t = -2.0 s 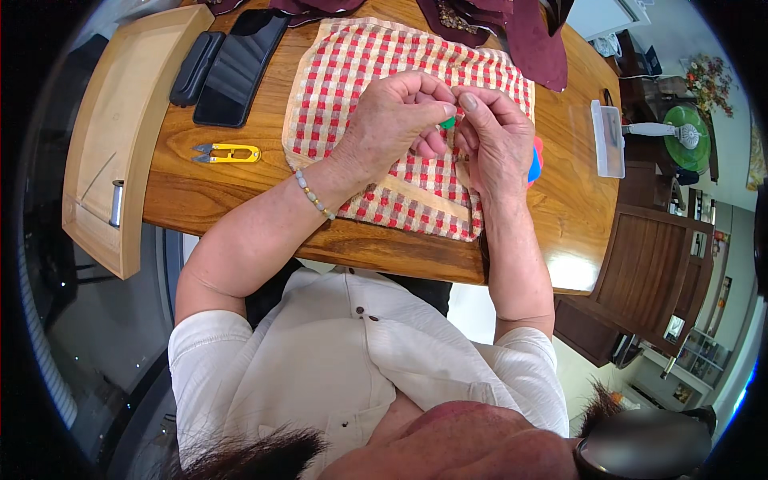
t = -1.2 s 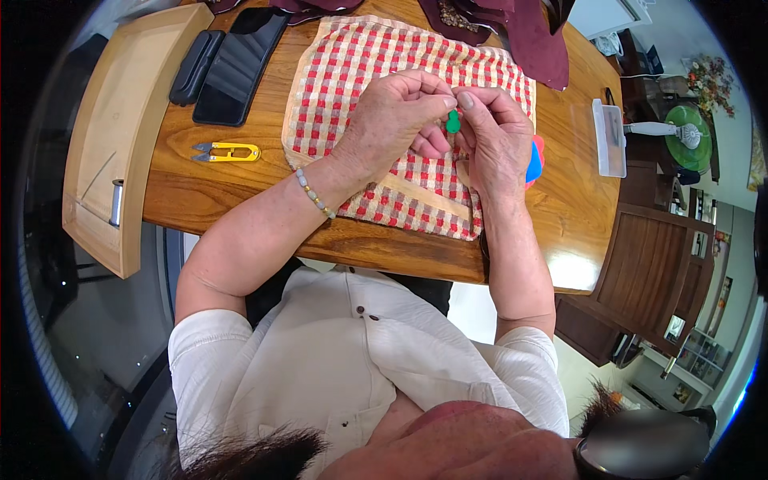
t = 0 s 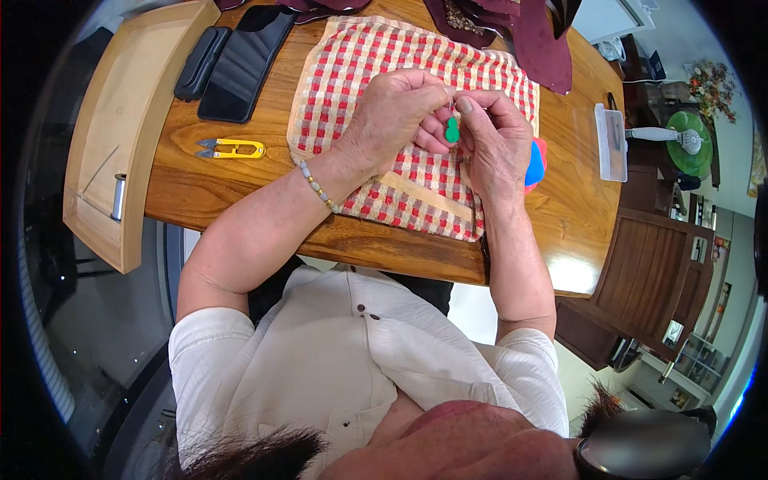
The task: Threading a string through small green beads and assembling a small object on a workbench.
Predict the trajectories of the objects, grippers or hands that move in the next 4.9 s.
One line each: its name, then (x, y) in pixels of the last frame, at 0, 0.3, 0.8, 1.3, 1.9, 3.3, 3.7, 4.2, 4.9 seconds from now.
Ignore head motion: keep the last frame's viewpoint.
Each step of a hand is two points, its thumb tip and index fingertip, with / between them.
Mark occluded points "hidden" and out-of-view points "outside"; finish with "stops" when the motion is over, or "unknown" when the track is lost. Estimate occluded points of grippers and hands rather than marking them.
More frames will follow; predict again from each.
left hand: (449, 88)/(453, 101) (447, 89)/(452, 98) (447, 85)/(451, 93) (449, 86)/(453, 94) (453, 90)/(454, 99) (453, 96)/(456, 97) (453, 96)/(457, 93) (452, 98)/(455, 85) (448, 100)/(452, 94)
right hand: (464, 101)/(460, 98) (469, 100)/(462, 99) (481, 99)/(476, 97) (478, 114)/(475, 118) (474, 120)/(466, 123) (464, 115)/(457, 121) (458, 114)/(462, 120) (456, 111)/(467, 114) (456, 111)/(468, 115)

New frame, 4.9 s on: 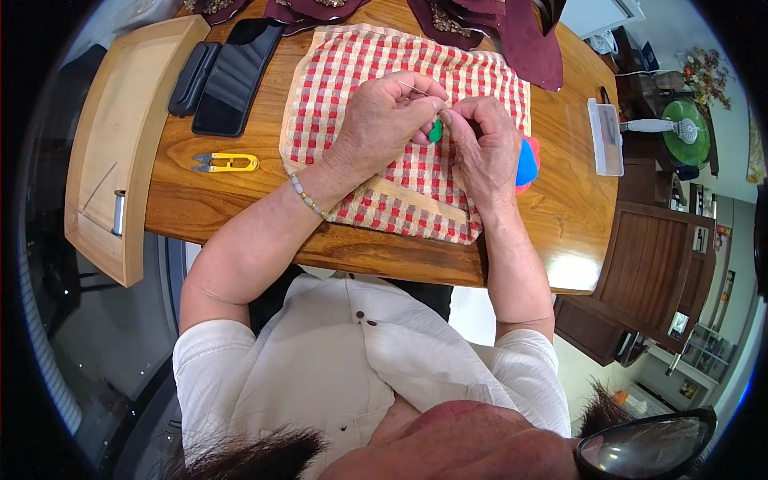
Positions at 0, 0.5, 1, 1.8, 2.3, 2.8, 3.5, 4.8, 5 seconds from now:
green needle threader: (436, 131) (432, 133) (427, 132) (430, 139) (434, 145) (435, 147) (434, 147) (433, 143) (433, 140)
left hand: (436, 104)/(441, 98) (435, 106)/(439, 103) (435, 108)/(437, 103) (440, 113)/(439, 109) (445, 121)/(447, 118) (447, 124)/(447, 121) (446, 124)/(446, 121) (444, 119)/(444, 118) (443, 118)/(443, 115)
right hand: (445, 114)/(457, 118) (441, 115)/(454, 119) (439, 117)/(448, 118) (460, 107)/(450, 102) (456, 110)/(449, 103) (458, 106)/(451, 112) (457, 112)/(451, 105) (476, 98)/(463, 96) (476, 101)/(466, 93)

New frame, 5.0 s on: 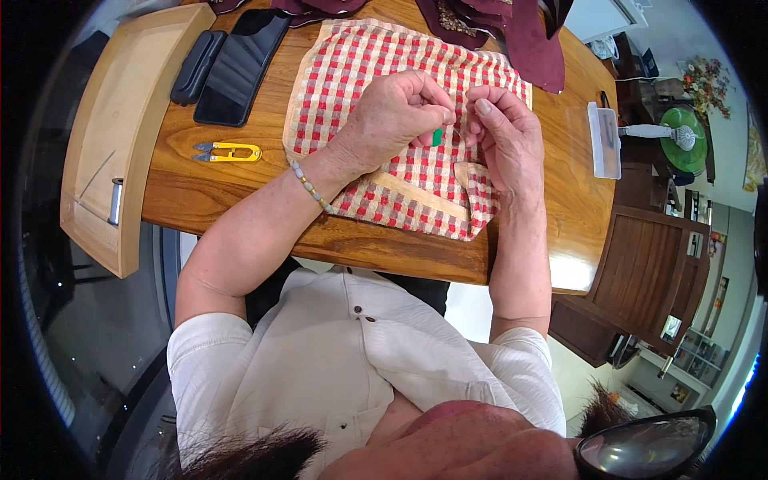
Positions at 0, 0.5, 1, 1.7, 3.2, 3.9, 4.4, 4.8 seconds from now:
green needle threader: (437, 137) (437, 136) (448, 142) hidden hidden (422, 126) (429, 162) (437, 187)
silver sewing needle: hidden (433, 97) hidden hidden hidden hidden (418, 102) (414, 121)
left hand: (448, 115)/(448, 113) (451, 116)/(451, 112) (454, 122)/(457, 122) (444, 106)/(453, 109) (425, 90)/(425, 92) (444, 99)/(442, 112) (443, 136)/(447, 136) (435, 147)/(437, 141)
right hand: (481, 100)/(471, 92) (462, 106)/(458, 101) (490, 93)/(483, 94) (501, 87)/(493, 87) (495, 85)/(486, 81) (431, 162)/(432, 149) (435, 161)/(431, 154) (445, 182)/(434, 190)

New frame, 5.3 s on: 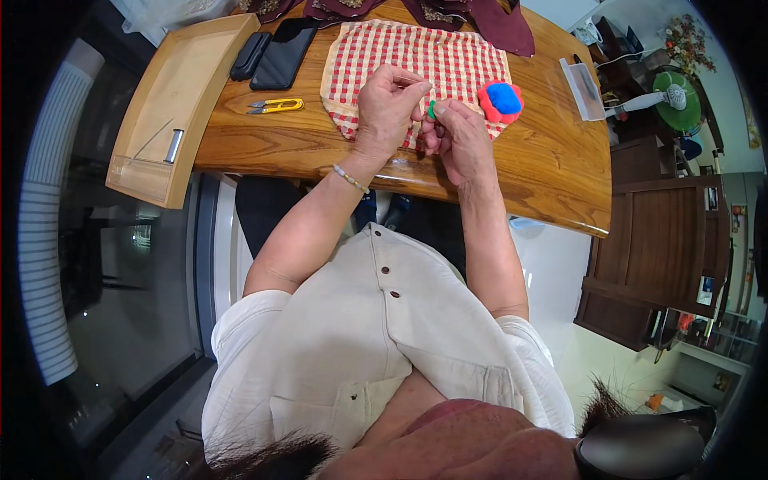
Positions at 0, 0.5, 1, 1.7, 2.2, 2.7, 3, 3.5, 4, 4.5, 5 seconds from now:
green needle threader: (432, 110) (429, 108) (444, 104) (441, 119) (431, 120) (431, 127) (430, 128) (423, 135) (424, 142) (423, 143) (418, 147)
silver sewing needle: (410, 84) (404, 83) (410, 90) (424, 94) (419, 96) (418, 98) (420, 102) hidden hidden hidden hidden
left hand: (428, 84)/(420, 83) (424, 85)/(415, 84) (425, 90)/(415, 89) (423, 100)/(422, 91) (417, 100)/(418, 92) (412, 102)/(416, 93) (415, 106)/(420, 97) (414, 113)/(413, 112) (419, 126)/(416, 122) stops
right hand: (437, 106)/(430, 115) (435, 102)/(428, 113) (449, 100)/(442, 108) (447, 113)/(442, 121) (437, 115)/(431, 124) (434, 124)/(432, 133) (432, 127)/(433, 133) (427, 129)/(422, 141) (430, 136)/(423, 147) (426, 138)/(421, 149) (420, 143)/(418, 152)

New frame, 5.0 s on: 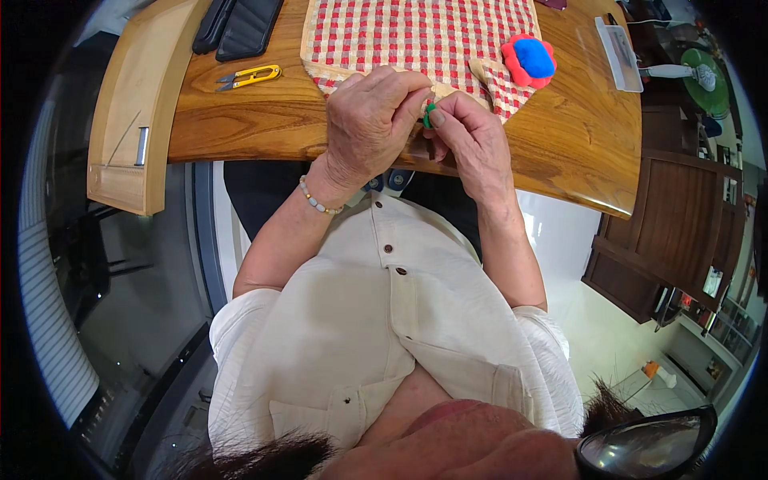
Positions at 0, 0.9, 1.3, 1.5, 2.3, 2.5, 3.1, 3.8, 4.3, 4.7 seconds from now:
green needle threader: (428, 116) (454, 149) (504, 139) (533, 97) outside outside outside outside outside outside
thin silvery thread: hidden hidden hidden hidden (452, 103) (452, 116) (459, 117) (469, 120) hidden hidden
left hand: (424, 91)/(425, 84) (416, 72)/(415, 62) (418, 70)/(426, 44) (416, 69)/(426, 47) (425, 66)/(432, 69) (422, 65)/(431, 69) (414, 66)/(422, 41) (458, 22)/outside outside/(449, 34) outside/(427, 30)
right hand: (431, 112)/(428, 123) (456, 140)/(454, 155) (507, 133)/(499, 143) (540, 91)/(527, 100) outside outside outside outside outside outside

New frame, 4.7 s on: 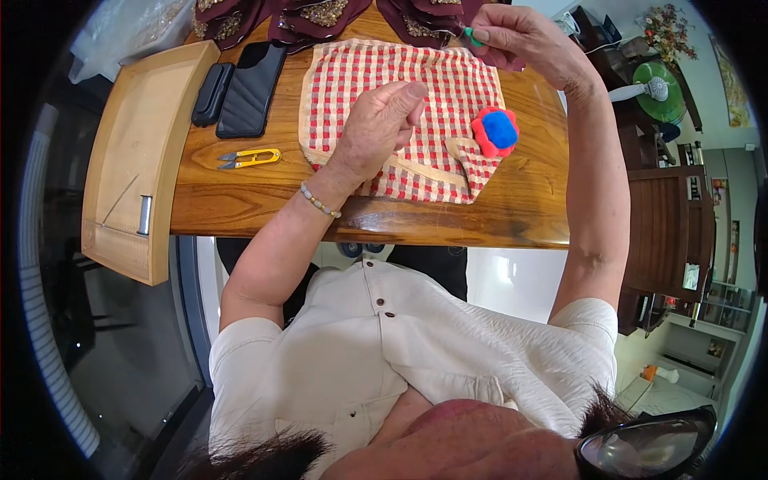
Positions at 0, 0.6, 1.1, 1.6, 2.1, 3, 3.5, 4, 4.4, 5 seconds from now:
green needle threader: (473, 37) (500, 2) (195, 93) (187, 144) (187, 144) (163, 98) stops
left hand: (418, 83)/(411, 121) (409, 91)/(402, 115) (423, 82)/(426, 106) (427, 94)/(428, 110) (430, 104)/(430, 110) (433, 113)/(433, 99) (421, 72)/(428, 90) (375, 59)/(401, 85) (375, 59)/(412, 87) (387, 66)/(412, 88)
right hand: (469, 27)/(483, 44) (506, 11)/(513, 25) (197, 89)/(202, 76) (152, 90)/(158, 90) (224, 151)/(212, 145) (175, 90)/(179, 85) (325, 14)/(318, 12) (444, 112)/(439, 93) (392, 100)/(395, 76) (411, 103)/(415, 115)

